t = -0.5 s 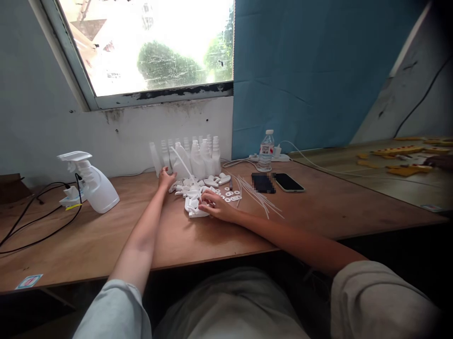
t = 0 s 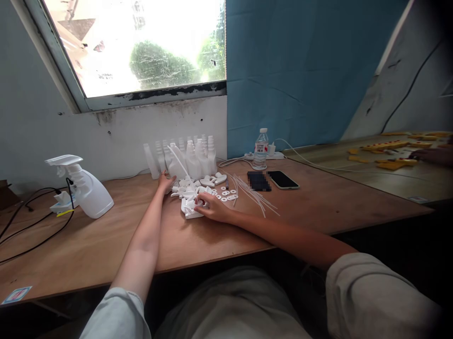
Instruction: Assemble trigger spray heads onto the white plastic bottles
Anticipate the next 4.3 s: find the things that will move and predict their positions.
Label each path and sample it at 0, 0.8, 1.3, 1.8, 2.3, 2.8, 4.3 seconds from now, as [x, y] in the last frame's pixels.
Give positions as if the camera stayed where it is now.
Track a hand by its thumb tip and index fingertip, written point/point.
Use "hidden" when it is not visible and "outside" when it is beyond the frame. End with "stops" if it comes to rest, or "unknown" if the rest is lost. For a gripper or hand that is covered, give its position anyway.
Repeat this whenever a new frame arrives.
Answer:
white plastic bottle: [176, 165] [156, 170] [159, 172] [170, 166] [189, 162] [202, 170] [201, 208]
white trigger spray head: [196, 210] [205, 202] [204, 202] [218, 179] [233, 153] [252, 136] [210, 148]
thin white dip tube: [181, 165] [185, 170] [186, 175] [200, 167] [220, 155] hidden hidden
left hand: [175, 176]/[166, 170] [152, 182]/[148, 177] [151, 183]/[149, 178] [160, 171]/[158, 167] [177, 166]/[176, 158] [192, 171]/[191, 165] [204, 145]/[207, 144]
right hand: [196, 207]/[198, 206] [202, 195]/[200, 185] [201, 196]/[199, 187] [213, 175]/[213, 172] [238, 161]/[235, 151] [244, 147]/[245, 146] [207, 162]/[205, 159]

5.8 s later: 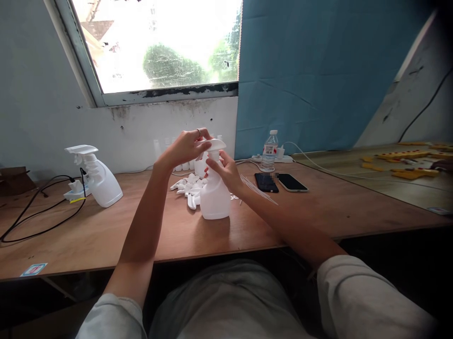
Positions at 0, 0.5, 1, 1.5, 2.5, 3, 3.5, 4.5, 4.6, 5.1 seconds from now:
white plastic bottle: [215, 195] [216, 196] [216, 197] [217, 197] [233, 193] [233, 194] [225, 197] [135, 193] [129, 191] [115, 188]
white trigger spray head: [216, 145] [217, 146] [218, 146] [218, 146] [233, 144] [232, 143] [223, 145] [125, 151] [118, 152] [95, 152]
right hand: [212, 157]/[211, 158] [212, 157]/[212, 161] [211, 156]/[213, 161] [217, 158]/[214, 161] [219, 157]/[226, 164] [219, 158]/[225, 161] [218, 165]/[219, 162] [188, 222]/[182, 210] stops

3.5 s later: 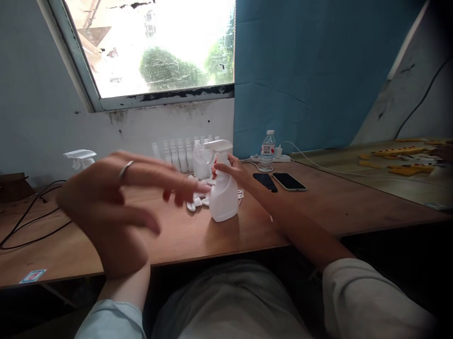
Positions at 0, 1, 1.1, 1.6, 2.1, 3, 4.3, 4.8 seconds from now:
white plastic bottle: [224, 198] [133, 197] [127, 194] [114, 192] [113, 192] [111, 195] stops
white trigger spray head: [220, 146] [123, 155] [116, 156] [94, 156] [87, 155] stops
white trigger spray head: hidden hidden hidden hidden hidden [204, 178] [215, 200] [214, 204]
small white ring gasket: hidden hidden hidden hidden hidden [227, 187] [214, 188] [212, 191]
right hand: [216, 166]/[216, 163] [187, 224]/[182, 212] [188, 224]/[182, 213] [187, 225]/[181, 214] [186, 225]/[182, 215] [227, 190]/[225, 192] [215, 191]/[214, 190] [214, 192]/[213, 192]

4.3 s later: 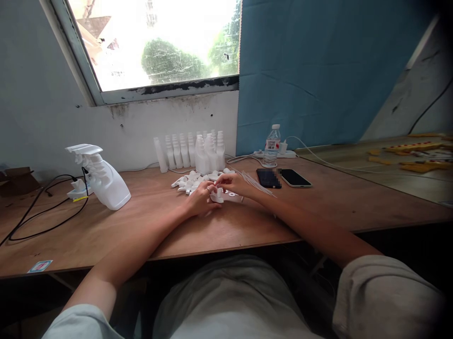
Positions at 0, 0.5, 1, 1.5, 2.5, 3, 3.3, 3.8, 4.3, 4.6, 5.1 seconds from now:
thin white dip tube: hidden hidden hidden hidden hidden hidden hidden hidden [249, 181] [246, 174] [232, 162]
left hand: [220, 207]/[217, 194] [220, 200]/[212, 196] [219, 202]/[212, 189] [217, 201]/[212, 193] [218, 203]/[213, 195] [218, 205]/[214, 198] [217, 205]/[209, 198] [219, 206]/[215, 192] stops
right hand: [217, 186]/[216, 186] [217, 187]/[215, 188] [215, 188]/[213, 190] [216, 191]/[214, 192] [215, 193]/[215, 196] [215, 194]/[214, 197] [217, 184]/[213, 187] [249, 185]/[252, 183] [251, 179]/[253, 179] [243, 156]/[244, 156] [228, 169]/[228, 168]

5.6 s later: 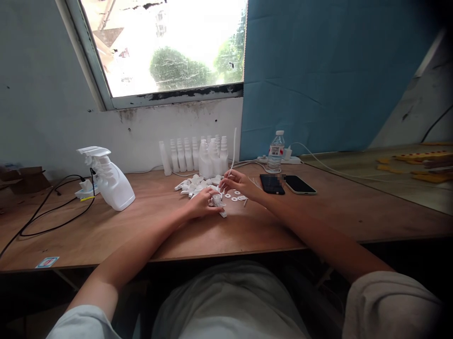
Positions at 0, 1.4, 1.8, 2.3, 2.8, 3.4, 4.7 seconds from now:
white trigger spray head: [219, 203] [219, 204] [219, 205] [219, 203] [222, 206] [218, 197] [220, 193]
thin white dip tube: [233, 160] [208, 159] [194, 169] [196, 166] [207, 161] [232, 155] [233, 153]
left hand: [223, 212]/[222, 195] [225, 212]/[219, 203] [225, 211]/[217, 204] [223, 210]/[218, 199] [217, 213]/[220, 195] [203, 164]/[207, 150] [207, 177]/[211, 164]
right hand: [225, 181]/[226, 180] [216, 189]/[222, 194] [213, 192]/[220, 196] [218, 191]/[216, 192] [225, 198]/[213, 199] [225, 191]/[218, 189] [228, 187]/[217, 183]

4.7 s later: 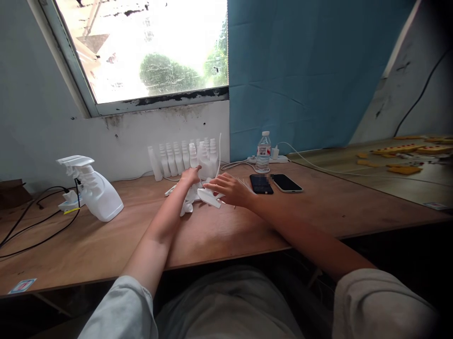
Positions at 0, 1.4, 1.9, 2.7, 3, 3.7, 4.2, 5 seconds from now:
white plastic bottle: [200, 167] [172, 178] [179, 178] [212, 189] [213, 185] [201, 196] stops
white trigger spray head: [208, 197] [250, 159] [242, 161] [246, 151] [242, 147] [205, 146] [196, 148] [199, 150]
thin white dip tube: [219, 156] [212, 166] [210, 170] hidden hidden hidden hidden hidden
left hand: [197, 181]/[201, 168] [163, 188]/[166, 188] [172, 187]/[174, 179] [207, 203]/[214, 199] [207, 201]/[213, 195] [202, 177]/[188, 160] [191, 151]/[198, 145] [197, 151]/[190, 152]
right hand: [216, 190]/[205, 187] [246, 156]/[242, 160] [235, 161]/[232, 163] [245, 153]/[236, 156] [243, 150]/[233, 154] [196, 150]/[196, 160] [199, 158]/[195, 158] [196, 163]/[196, 164]

